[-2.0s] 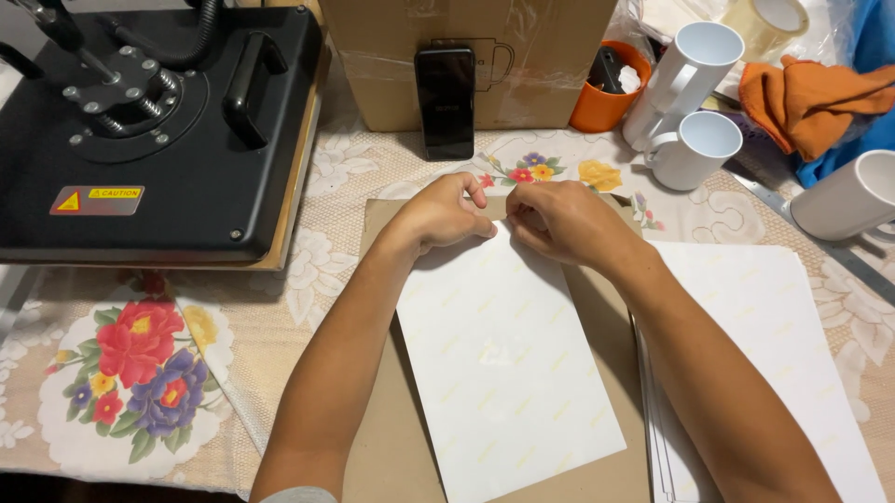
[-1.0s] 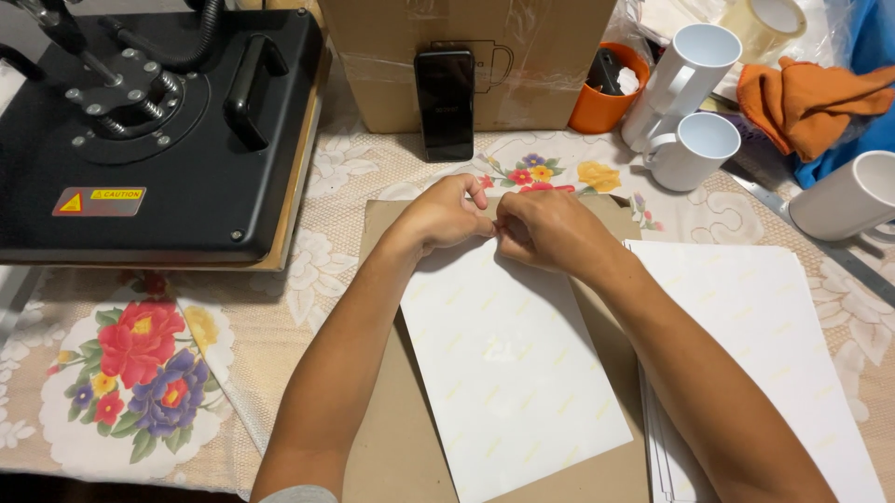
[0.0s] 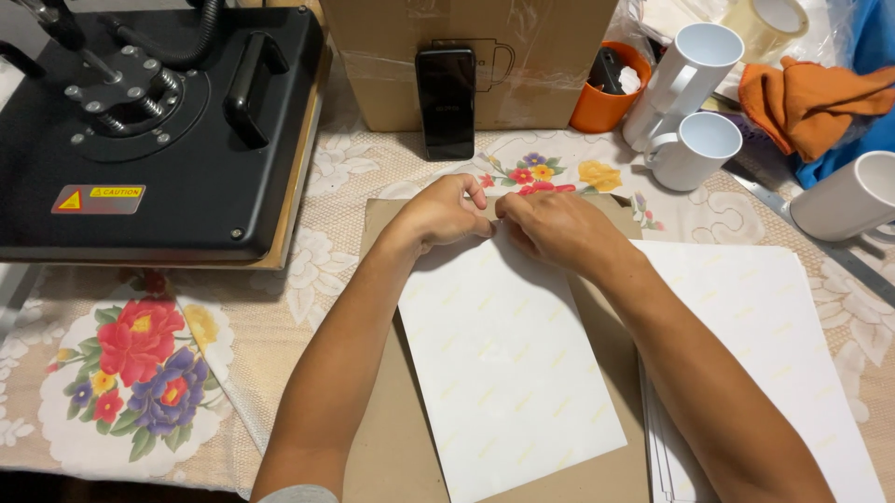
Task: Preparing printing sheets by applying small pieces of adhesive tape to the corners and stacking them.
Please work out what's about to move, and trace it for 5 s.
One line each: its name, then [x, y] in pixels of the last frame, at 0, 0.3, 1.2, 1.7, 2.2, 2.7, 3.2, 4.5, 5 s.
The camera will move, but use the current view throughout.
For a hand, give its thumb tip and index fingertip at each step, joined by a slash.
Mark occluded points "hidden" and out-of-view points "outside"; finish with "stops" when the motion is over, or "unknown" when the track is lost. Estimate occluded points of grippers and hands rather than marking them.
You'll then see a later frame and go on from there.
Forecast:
white printing sheet with faint yellow marks: [501, 348] [499, 348] [497, 349] [500, 349] [502, 354] [500, 355] [504, 357] [494, 360] [493, 369]
left hand: [492, 237]/[485, 213] [490, 235]/[484, 210] [492, 235]/[482, 210] [494, 239]/[482, 214] [496, 245]/[485, 217] [498, 245]/[488, 215] [497, 244]/[489, 216] [498, 251]/[487, 220] [496, 258]/[489, 226]
right hand: [520, 230]/[521, 219] [519, 230]/[518, 219] [518, 228]/[520, 221] [504, 239]/[509, 229] [505, 249]/[512, 232] [519, 246]/[518, 231] [511, 252]/[513, 235] stops

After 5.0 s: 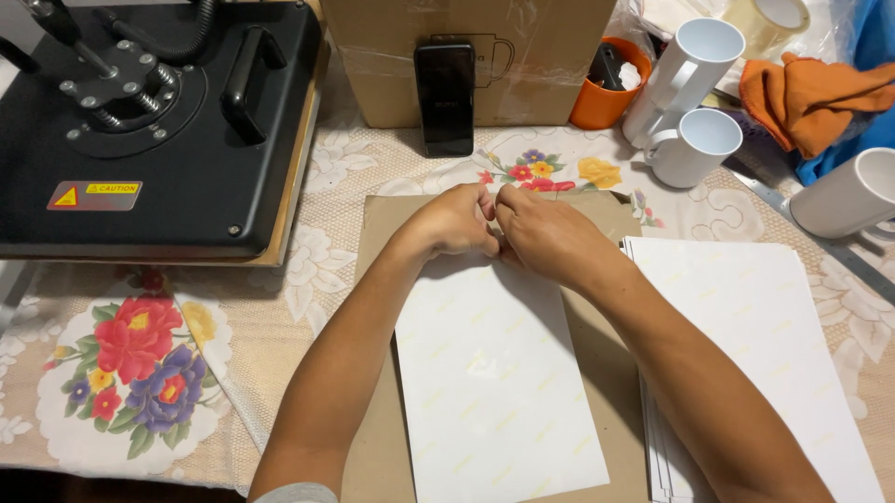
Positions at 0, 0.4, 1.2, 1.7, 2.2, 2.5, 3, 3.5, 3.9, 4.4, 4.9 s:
white printing sheet with faint yellow marks: [492, 366] [493, 361] [495, 361] [494, 361] [502, 356] [501, 357] [496, 363] [493, 359] [468, 367] [462, 375] [461, 376]
left hand: [496, 255]/[488, 223] [497, 256]/[488, 222] [495, 255]/[488, 222] [497, 257]/[489, 222] [496, 253]/[487, 218] [492, 251]/[485, 217] [499, 260]/[491, 226] [495, 253]/[490, 220] [495, 261]/[499, 233] [496, 278]/[499, 255] [499, 270]/[501, 269]
right hand: [510, 251]/[511, 230] [520, 248]/[512, 231] [510, 256]/[510, 241] [525, 251]/[518, 235] [511, 246]/[511, 239] [509, 254]/[508, 242] [521, 251]/[512, 234] [527, 249]/[522, 233] [527, 257]/[522, 245] [540, 285]/[536, 263] [529, 311]/[526, 302]

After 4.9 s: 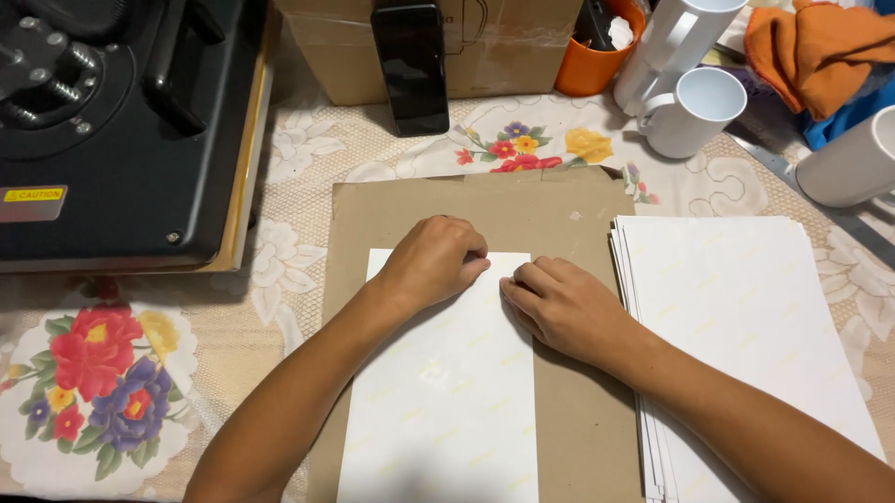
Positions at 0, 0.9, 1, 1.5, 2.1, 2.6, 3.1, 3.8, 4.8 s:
left hand: [480, 259]/[482, 258] [480, 251]/[474, 268] [480, 253]/[473, 270] [480, 256]/[470, 274] [479, 253]/[471, 273] [483, 255]/[471, 277] [477, 255]/[471, 274] [482, 255]/[475, 270] [477, 259]/[477, 262]

